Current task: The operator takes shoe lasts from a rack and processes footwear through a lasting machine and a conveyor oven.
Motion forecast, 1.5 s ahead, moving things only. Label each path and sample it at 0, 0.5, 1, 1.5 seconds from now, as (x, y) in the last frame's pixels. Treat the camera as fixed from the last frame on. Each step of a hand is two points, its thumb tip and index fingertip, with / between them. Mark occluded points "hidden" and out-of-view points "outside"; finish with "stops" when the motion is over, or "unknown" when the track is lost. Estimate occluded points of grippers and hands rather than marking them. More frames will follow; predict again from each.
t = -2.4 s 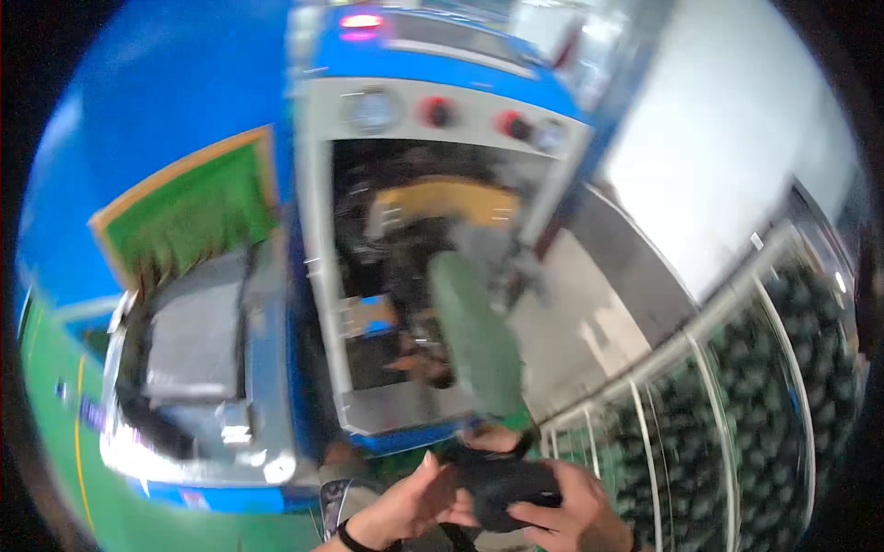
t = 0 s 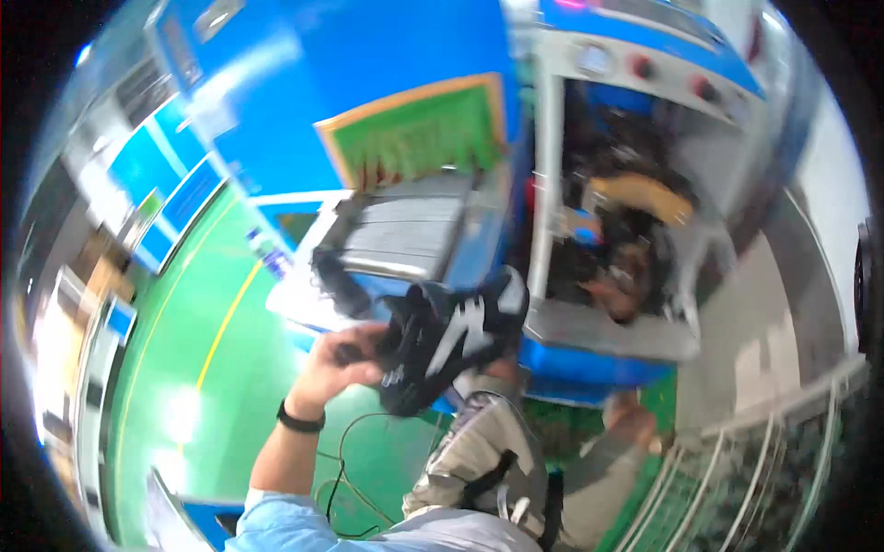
black sneaker upper with white stripe: (445, 338) (356, 302) (240, 517) outside
left hand: (379, 377)/(373, 357) (356, 305)/(336, 309) (241, 538)/(229, 544) unknown
right hand: (650, 406)/(648, 394) (670, 433)/(674, 426) (649, 377)/(648, 374) (641, 405)/(642, 397)

